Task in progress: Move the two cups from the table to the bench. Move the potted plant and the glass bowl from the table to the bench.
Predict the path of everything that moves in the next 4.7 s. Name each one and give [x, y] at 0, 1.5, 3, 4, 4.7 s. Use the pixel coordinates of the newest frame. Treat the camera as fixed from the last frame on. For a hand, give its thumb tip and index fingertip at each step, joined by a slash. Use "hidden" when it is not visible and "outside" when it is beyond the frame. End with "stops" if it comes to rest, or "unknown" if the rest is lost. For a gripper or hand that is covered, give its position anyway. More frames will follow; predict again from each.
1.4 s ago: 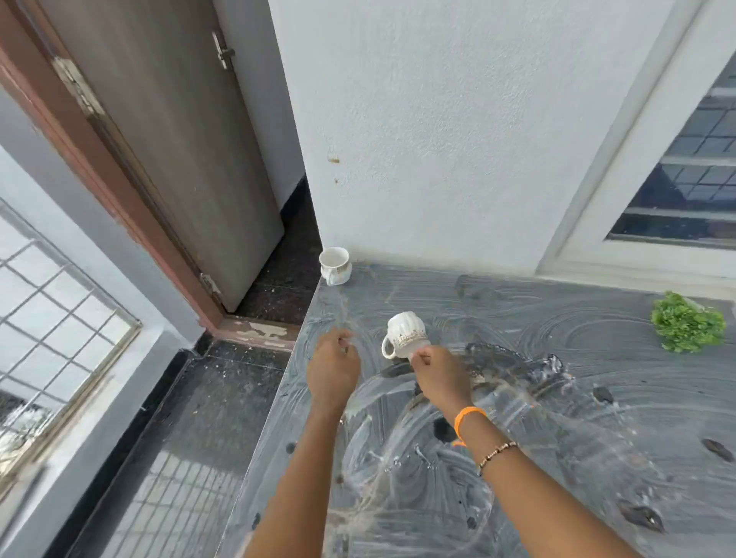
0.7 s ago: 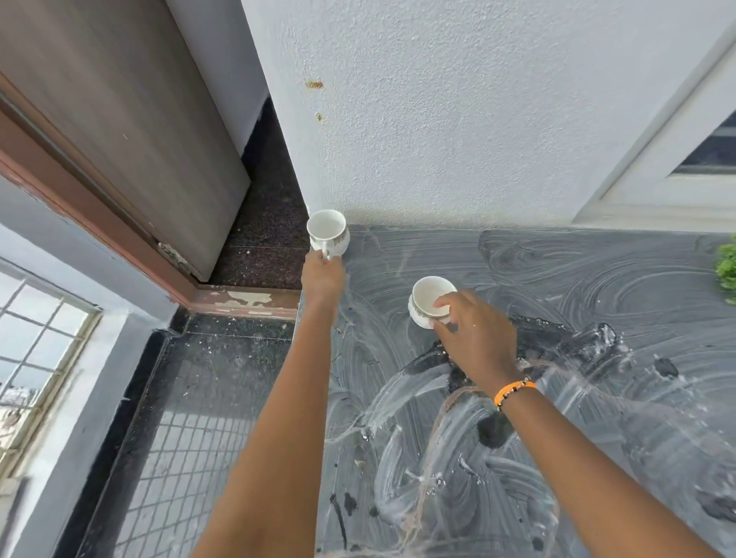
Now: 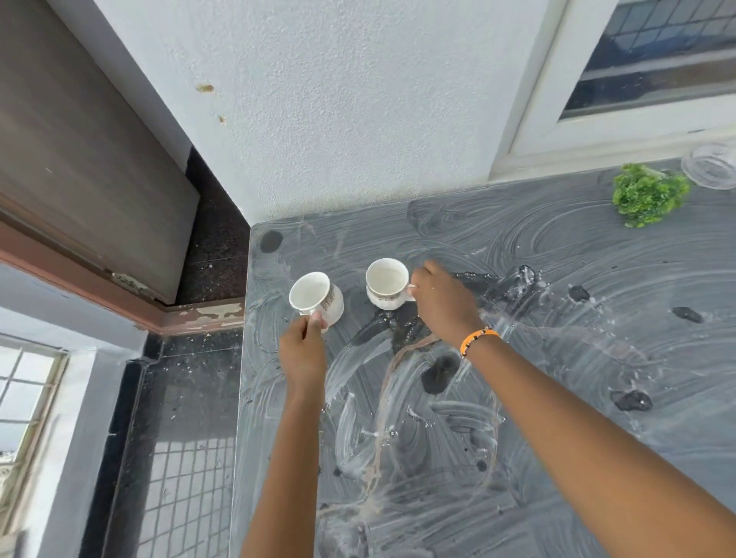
white patterned cup: [389, 283] outside outside stops
white patterned cup: [316, 298] outside outside stops
small green potted plant: [649, 194] [649, 194] [649, 194] [636, 192] [716, 204]
clear glass bowl: [712, 164] [712, 164] [712, 164] [718, 165] [730, 214]
left hand: [315, 312]/[328, 330] outside outside [669, 202]/[652, 210] [711, 199]/[730, 205]
right hand: [415, 282]/[418, 283] outside outside [728, 207]/[730, 173] outside

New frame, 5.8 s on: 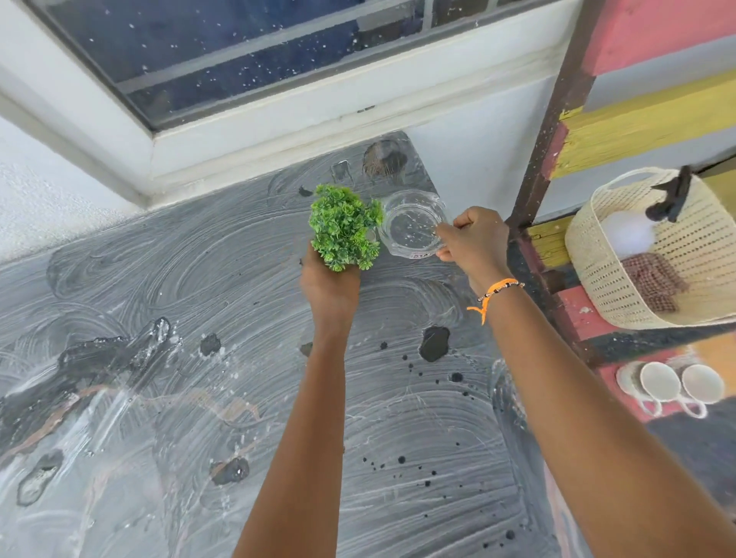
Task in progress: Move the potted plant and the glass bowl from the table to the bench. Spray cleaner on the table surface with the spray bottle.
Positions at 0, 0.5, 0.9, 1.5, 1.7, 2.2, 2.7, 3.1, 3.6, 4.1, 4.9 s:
small green potted plant: [344, 228] [579, 280] outside outside outside outside outside outside stops
clear glass bowl: [412, 223] [661, 290] outside outside outside outside outside outside outside outside hidden
white spray bottle with black trigger: [631, 230] [631, 230] [631, 230] [631, 230] [631, 230] [631, 230] [631, 230] [631, 230] [624, 230] [710, 257] outside
left hand: [353, 258]/[339, 242] [575, 313]/[553, 284] outside outside outside outside outside/[724, 337] outside [682, 295]/[686, 285] [728, 286]/outside outside
right hand: [442, 229]/[452, 236] [698, 305]/[704, 310] outside outside outside outside outside outside [649, 226]/[646, 211] outside outside

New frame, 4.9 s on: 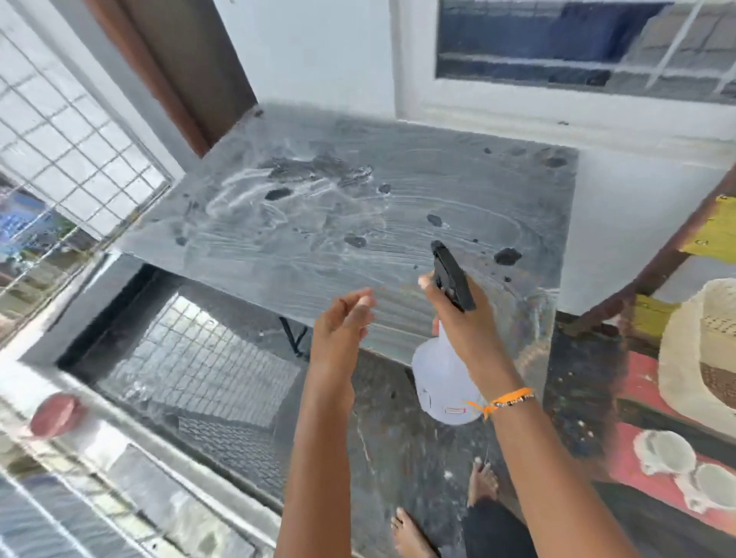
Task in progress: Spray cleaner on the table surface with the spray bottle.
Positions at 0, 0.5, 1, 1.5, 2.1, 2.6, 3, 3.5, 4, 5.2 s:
white spray bottle with black trigger: [446, 366] [311, 276] [278, 226] [264, 194] [330, 205] [405, 235] [443, 243] [457, 270] [387, 342] [203, 310]
left hand: [370, 297]/[378, 290] [267, 230]/[273, 226] [238, 195]/[238, 184] [240, 178]/[239, 161] [295, 191]/[299, 172] [366, 221]/[378, 191] [403, 255]/[404, 205] [406, 253]/[406, 206] [375, 301]/[383, 246] [200, 279]/[165, 247]
right hand: [419, 277]/[427, 287] [271, 197]/[291, 214] [252, 147]/[254, 171] [252, 124]/[251, 142] [330, 141]/[323, 148] [418, 166]/[408, 171] [463, 178]/[459, 184] [491, 207]/[486, 213] [435, 274]/[426, 281] [179, 245]/[176, 249]

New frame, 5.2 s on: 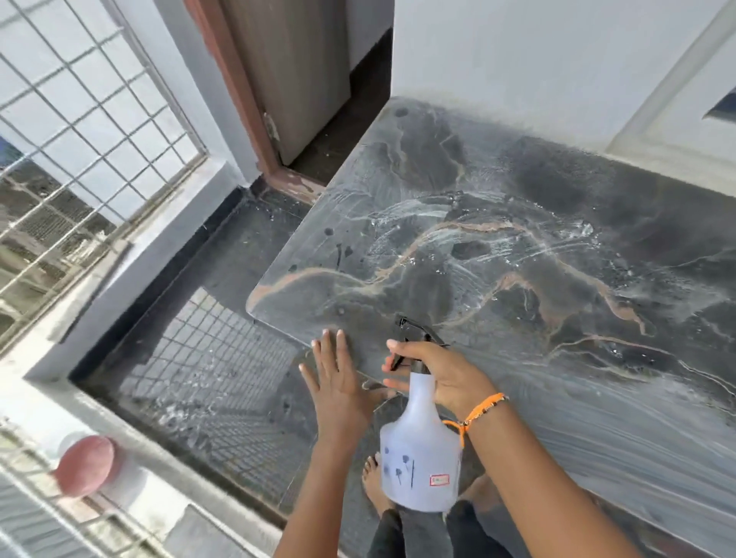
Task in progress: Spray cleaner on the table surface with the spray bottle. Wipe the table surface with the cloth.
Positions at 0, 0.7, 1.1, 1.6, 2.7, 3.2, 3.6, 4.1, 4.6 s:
white spray bottle with black trigger: [421, 446] outside outside outside outside outside outside stops
left hand: [392, 382]/[336, 327] [521, 457]/[536, 381] [636, 511]/[677, 447] outside outside outside outside outside outside
right hand: [384, 343]/[389, 356] [590, 451]/[590, 466] [729, 532]/outside outside outside outside outside outside outside

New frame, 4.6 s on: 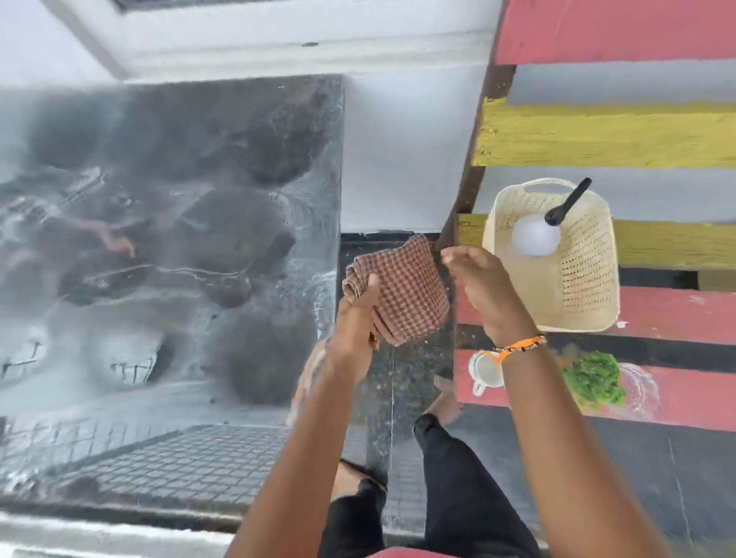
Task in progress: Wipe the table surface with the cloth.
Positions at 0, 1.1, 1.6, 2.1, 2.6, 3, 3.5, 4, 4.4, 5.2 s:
red checkered cloth: [399, 290] outside outside outside outside outside outside outside outside outside
left hand: [378, 276]/[396, 272] outside outside outside outside outside outside outside outside outside
right hand: [446, 254]/[437, 256] outside outside outside outside outside outside outside outside outside

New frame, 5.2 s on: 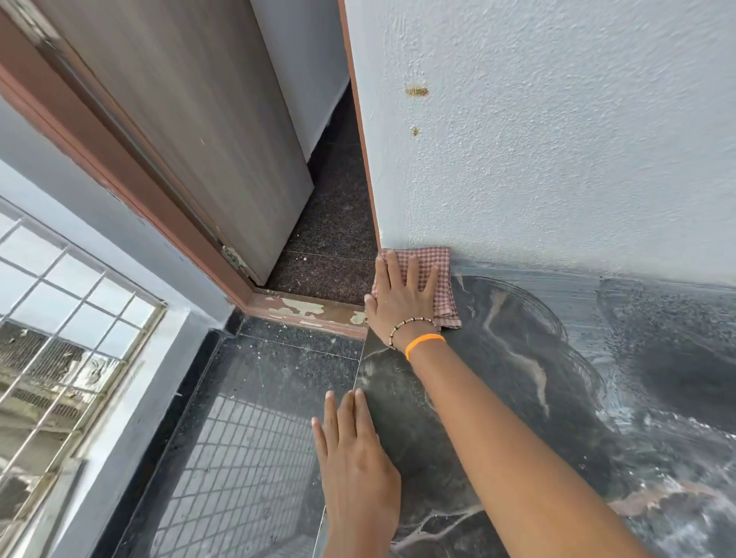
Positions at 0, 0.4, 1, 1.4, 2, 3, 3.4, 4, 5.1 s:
red checkered cloth: [416, 288] [513, 301] [648, 378] [450, 382] [677, 508] [617, 552] outside [410, 422] [640, 533]
left hand: [367, 457]/[359, 405] [447, 438]/[420, 387] [458, 463]/[427, 408] [452, 535]/[406, 458] outside/[392, 497] outside/[337, 552] outside/[364, 529] outside/[305, 523] outside
right hand: [369, 296]/[381, 258] [470, 298]/[485, 261] [594, 359]/[622, 322] [409, 412]/[401, 360] [605, 485]/[627, 430] [542, 528]/[580, 476] outside [375, 425]/[403, 374] [581, 508]/[624, 461]

